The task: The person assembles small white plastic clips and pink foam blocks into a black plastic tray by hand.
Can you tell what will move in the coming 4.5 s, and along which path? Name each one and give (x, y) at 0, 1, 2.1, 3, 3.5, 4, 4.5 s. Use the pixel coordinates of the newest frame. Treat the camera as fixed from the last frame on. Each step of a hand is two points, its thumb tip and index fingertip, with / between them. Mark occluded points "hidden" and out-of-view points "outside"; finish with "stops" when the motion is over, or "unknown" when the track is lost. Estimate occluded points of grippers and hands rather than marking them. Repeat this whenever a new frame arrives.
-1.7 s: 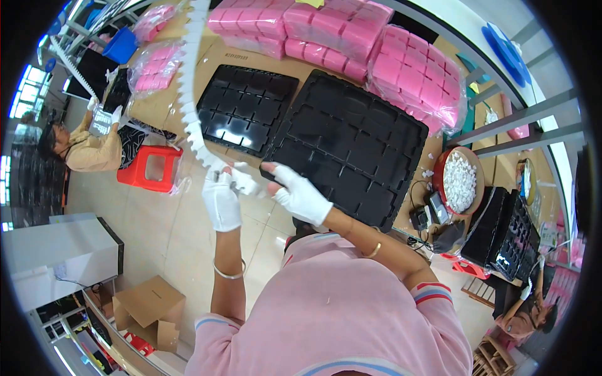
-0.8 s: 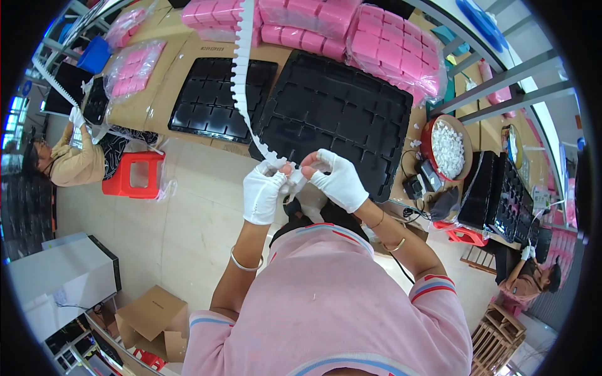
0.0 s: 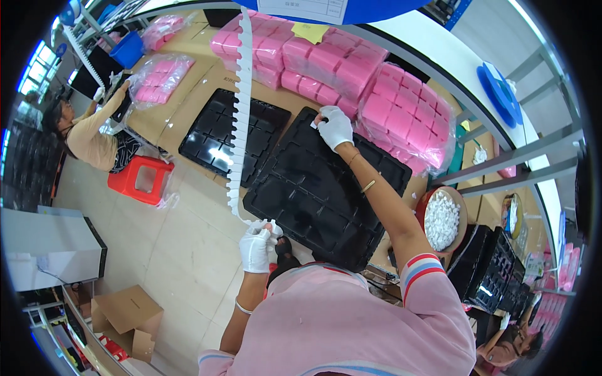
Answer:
white notched strip of tabs: (241, 127) (254, 138) (285, 154) (215, 138) (186, 148) (197, 151) (251, 133)
small white tab: hidden (283, 221) (264, 199) stops
left hand: (268, 225)/(268, 220) (270, 217)/(275, 213) (260, 233)/(263, 228) (273, 247)/(271, 251) (280, 247)/(276, 249) (288, 241)/(284, 240) (303, 237)/(301, 236)
right hand: (320, 123)/(319, 121) (289, 218)/(288, 215) (276, 183)/(279, 169) (367, 250)/(367, 250) (362, 251)/(364, 250) (358, 251)/(362, 250) (355, 252)/(359, 250)

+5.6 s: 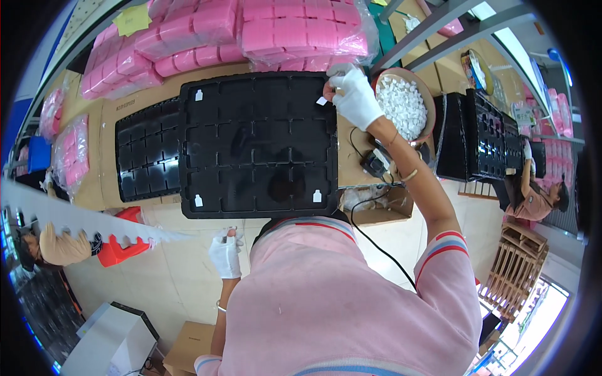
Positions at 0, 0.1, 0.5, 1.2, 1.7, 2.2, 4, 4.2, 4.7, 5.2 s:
white notched strip of tabs: (103, 224) (106, 237) (103, 233) (106, 171) (117, 176) (111, 196) (119, 146) stops
small white tab: (198, 200) (198, 200) (198, 200) (198, 200) (198, 200) (198, 200) (195, 198) (197, 138) hidden hidden
small white tab: (317, 196) (317, 196) (317, 196) (317, 196) (317, 196) (319, 196) (323, 187) (332, 150) hidden hidden
small white tab: (322, 101) (319, 97) (316, 92) (298, 134) hidden hidden hidden hidden hidden hidden
left hand: (233, 229)/(234, 230) (228, 229)/(229, 231) (225, 224)/(226, 225) (210, 212)/(208, 211) (210, 209)/(209, 208) (209, 211)/(205, 208) (190, 202)/(191, 201) (191, 134)/(192, 129) (195, 94)/(198, 92) (189, 110)/(191, 108)
right hand: (333, 95)/(333, 92) (330, 89)/(328, 87) (324, 83)/(322, 82) (307, 131)/(306, 130) (328, 188)/(327, 184) (326, 188)/(330, 185) (333, 181)/(332, 179) (338, 149)/(329, 143) (360, 145)/(353, 140) (354, 149)/(350, 146)

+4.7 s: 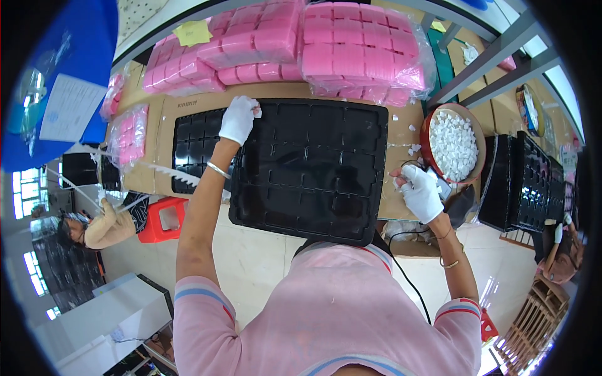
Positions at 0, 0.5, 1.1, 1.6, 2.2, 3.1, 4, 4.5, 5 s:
pink slotted foam sheet: hidden hidden hidden hidden hidden hidden (361, 44) (332, 65) (310, 154)
left hand: (254, 109)/(257, 107) (247, 123)/(249, 122) (249, 111)/(250, 111) (251, 118)/(253, 117) (266, 135)/(261, 135) (308, 64)/(306, 52) (309, 54)/(307, 52) (262, 60)/(267, 54) (240, 190)/(249, 175)
right hand: (405, 183)/(399, 177) (398, 187)/(395, 183) (394, 188)/(394, 186) (383, 196)/(380, 194) (380, 199)/(377, 196) (425, 84)/(424, 77) (406, 74)/(407, 73) (391, 93)/(387, 89) (355, 196)/(355, 195)

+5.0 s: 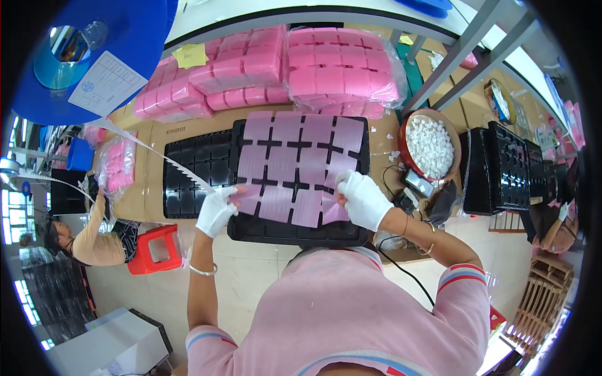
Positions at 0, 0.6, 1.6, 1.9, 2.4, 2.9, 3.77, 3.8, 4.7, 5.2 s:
black plastic tray: (299, 180) (299, 180) (299, 180) (299, 180) (299, 180) (297, 180) (143, 219) (144, 219) (202, 179) (207, 172)
pink slotted foam sheet: (299, 167) (294, 178) (299, 183) (300, 179) (299, 180) (298, 178) hidden hidden hidden hidden
left hand: (235, 207)/(243, 192) (239, 222)/(243, 210) (269, 152)/(249, 138) (264, 151)/(245, 139) (271, 241)/(252, 219) (297, 242)/(277, 213) (141, 271)/(144, 265) (143, 266)/(148, 261) (194, 211)/(193, 219) (197, 203)/(191, 213)
right hand: (345, 200)/(345, 198) (348, 208)/(348, 206) (322, 172)/(339, 145) (333, 159)/(347, 135) (338, 250)/(342, 222) (347, 247)/(342, 236) (319, 224)/(308, 225) (312, 226)/(302, 227) (307, 233)/(304, 231) (308, 232)/(295, 228)

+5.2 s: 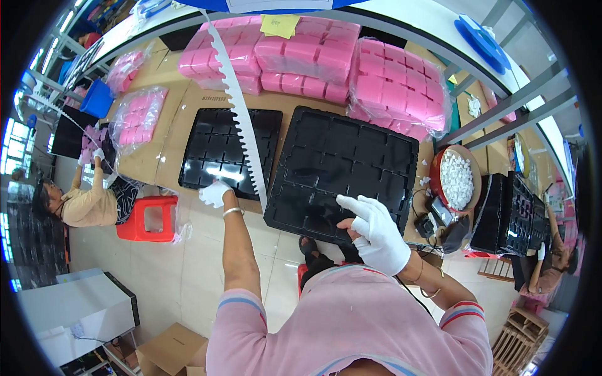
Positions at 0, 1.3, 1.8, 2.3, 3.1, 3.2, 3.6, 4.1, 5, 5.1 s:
white notched strip of tabs: (241, 113) (252, 128) (224, 138) (222, 142) (215, 159) (213, 159) (246, 161) (232, 181) (237, 177) (227, 179)
small white tab: hidden hidden (307, 210) (304, 131) (303, 122) stops
small white tab: hidden hidden hidden hidden hidden hidden hidden (274, 240) (280, 216) (281, 214)
left hand: (212, 182)/(203, 191) (302, 231)/(302, 224) (300, 211)/(303, 208) (279, 223)/(282, 234) (275, 225)/(275, 222) (272, 225)/(272, 221) (275, 225)/(279, 224) (266, 235)/(273, 236) (269, 239)/(270, 239) (273, 237)/(274, 236)
right hand: (357, 232)/(347, 226) (272, 195)/(267, 206) (311, 208)/(311, 205) (313, 126)/(311, 125) (308, 113)/(304, 106) (292, 155)/(287, 147) (288, 225)/(289, 220) (284, 237)/(284, 234) (286, 208)/(288, 201) (284, 206)/(285, 199)

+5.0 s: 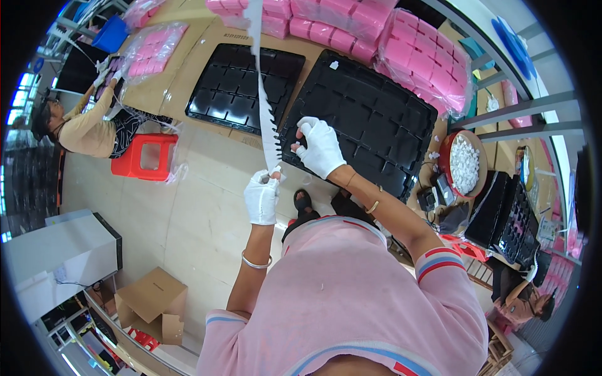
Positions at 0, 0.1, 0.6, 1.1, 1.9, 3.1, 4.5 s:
white notched strip of tabs: (262, 94) (252, 93) (258, 72) (217, 77) (227, 80) (242, 102) (164, 84)
small white tab: hidden hidden hidden hidden hidden (368, 162) (414, 115)
left hand: (277, 172)/(276, 174) (282, 171)/(281, 170) (307, 166)/(309, 164) (318, 186)/(312, 190) (345, 186)/(343, 183) (359, 160)/(359, 165) (254, 150)/(251, 151)
right hand: (301, 143)/(305, 136) (298, 141)/(302, 134) (321, 167)/(319, 162) (401, 192)/(402, 192) (390, 185)/(397, 179) (374, 169)/(381, 163) (417, 113)/(423, 113)

